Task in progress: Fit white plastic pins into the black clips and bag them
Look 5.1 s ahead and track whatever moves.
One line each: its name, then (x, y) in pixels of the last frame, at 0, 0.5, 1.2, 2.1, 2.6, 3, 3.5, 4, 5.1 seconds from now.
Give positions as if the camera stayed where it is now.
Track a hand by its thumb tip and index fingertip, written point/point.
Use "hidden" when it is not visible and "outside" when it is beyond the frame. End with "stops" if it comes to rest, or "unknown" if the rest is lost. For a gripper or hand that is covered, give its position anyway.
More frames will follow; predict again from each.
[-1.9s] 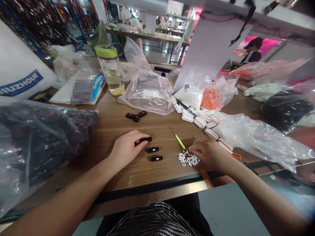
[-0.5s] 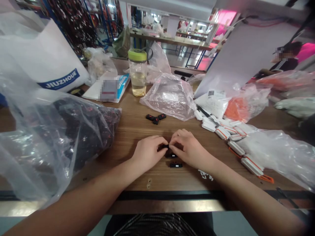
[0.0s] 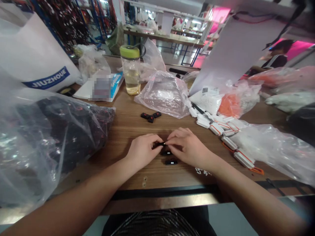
left hand: (160, 146)/(162, 145) (160, 146)/(161, 144) (160, 146)/(161, 144) (161, 147)/(162, 145) (161, 147)/(162, 145) (161, 147)/(162, 144) (161, 146)/(163, 143) (163, 145)/(164, 142) (153, 117)/(154, 117)

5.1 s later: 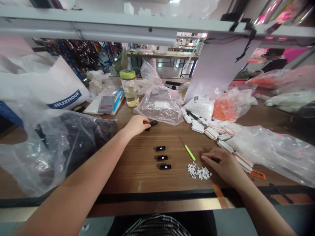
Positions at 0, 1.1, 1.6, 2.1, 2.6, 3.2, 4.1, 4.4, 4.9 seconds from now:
black plastic clip: (146, 123) (146, 136) (147, 135) (146, 168) (172, 187) stops
left hand: (150, 126)/(151, 126) (146, 135)/(149, 135) (149, 138)/(149, 132) (146, 168)/(151, 165) (170, 191)/(172, 190) (170, 190)/(172, 190) stops
right hand: (204, 156)/(202, 158) (204, 157)/(203, 158) (203, 157)/(203, 160) (204, 157)/(205, 160) (181, 185)/(180, 190) (176, 186)/(175, 190) (208, 167)/(206, 169) (208, 167)/(206, 169) (207, 165)/(211, 174)

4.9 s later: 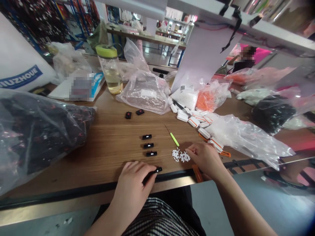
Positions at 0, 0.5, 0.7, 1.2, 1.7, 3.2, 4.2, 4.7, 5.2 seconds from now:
black plastic clip: (156, 170) (156, 171) (156, 171) (154, 171) (152, 172) (152, 171) (153, 161) stops
black plastic clip: (140, 112) (140, 112) (140, 112) (140, 112) (140, 112) (140, 112) (142, 111) (129, 151) (130, 148)
left hand: (154, 172)/(157, 172) (154, 172)/(157, 171) (154, 173)/(157, 172) (154, 173)/(156, 172) (153, 174)/(153, 174) (151, 170)/(154, 169) (141, 114)/(140, 113) (127, 150)/(132, 151) (126, 148)/(134, 147)
right hand: (189, 149)/(191, 156) (189, 149)/(190, 155) (189, 149)/(189, 153) (160, 168)/(161, 173) (157, 168)/(159, 173) (160, 173)/(156, 171) (199, 150)/(199, 147) (198, 152)/(198, 150) (197, 151)/(198, 150)

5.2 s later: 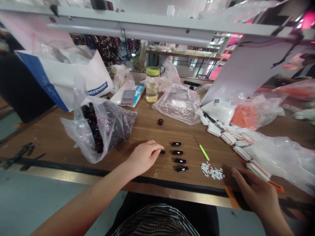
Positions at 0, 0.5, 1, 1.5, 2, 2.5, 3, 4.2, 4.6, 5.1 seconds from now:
black plastic clip: (161, 151) (161, 153) (160, 156) (174, 168) (191, 185) (190, 186) (188, 184) (190, 183) (188, 183) (187, 183)
left hand: (158, 150)/(164, 151) (161, 150)/(162, 152) (160, 159)/(163, 155) (181, 186)/(186, 182) (187, 187)/(188, 185) (186, 186)/(188, 185) stops
right hand: (231, 171)/(231, 170) (227, 174)/(223, 173) (225, 176)/(223, 179) (211, 180)/(209, 183) (198, 185)/(197, 191) (196, 185)/(191, 188) (198, 188)/(191, 185) (224, 169)/(223, 172) (195, 183)/(195, 190) (193, 183)/(190, 187)

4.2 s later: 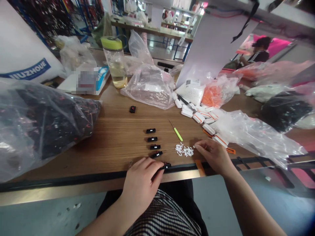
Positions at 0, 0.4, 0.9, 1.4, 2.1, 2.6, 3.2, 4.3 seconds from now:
black plastic clip: (165, 167) (163, 167) (162, 167) (164, 167) (161, 159) stops
black plastic clip: (132, 109) (132, 109) (132, 109) (132, 109) (132, 109) (132, 108) (132, 149) (138, 157)
left hand: (161, 169)/(165, 167) (161, 169)/(164, 167) (161, 168)/(163, 167) (161, 168)/(164, 166) (131, 123)/(134, 123) (135, 111)/(134, 110) (131, 150)/(135, 148) (136, 159)/(141, 154)
right hand: (195, 146)/(195, 149) (169, 165)/(169, 171) (167, 165)/(165, 170) (170, 166)/(166, 164) (167, 162)/(166, 158) (196, 151)/(193, 150) (197, 146)/(194, 148) (195, 145)/(195, 147)

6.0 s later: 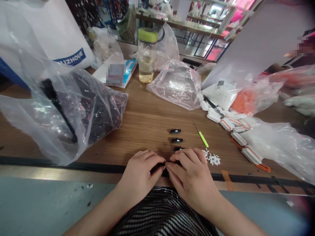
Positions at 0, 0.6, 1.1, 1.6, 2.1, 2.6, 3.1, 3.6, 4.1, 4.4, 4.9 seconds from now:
black plastic clip: (161, 165) (166, 163) (166, 163) (166, 163) (162, 164) (160, 164) (161, 164) (165, 161) (166, 151) stops
green-handled awl: (202, 138) (202, 138) (202, 138) (202, 138) (202, 138) (202, 138) (202, 138) (204, 139) (213, 131) (207, 132) (190, 139)
left hand: (162, 166)/(165, 164) (162, 165)/(164, 164) (162, 165)/(164, 164) (162, 165)/(164, 163) (162, 166)/(164, 165) (160, 166)/(161, 167) (161, 166)/(164, 164) (161, 162)/(163, 161) (161, 152)/(164, 151) (164, 152)/(168, 150) (165, 153)/(168, 152)
right hand: (170, 168)/(164, 168) (221, 157)/(218, 158) (223, 154)/(218, 154) (218, 154)/(218, 157) (169, 162)/(171, 168) (166, 165)/(170, 168) (168, 166)/(168, 171) (208, 136)/(198, 136) (213, 131)/(211, 132) (211, 128)/(204, 134) (190, 134)/(186, 142)

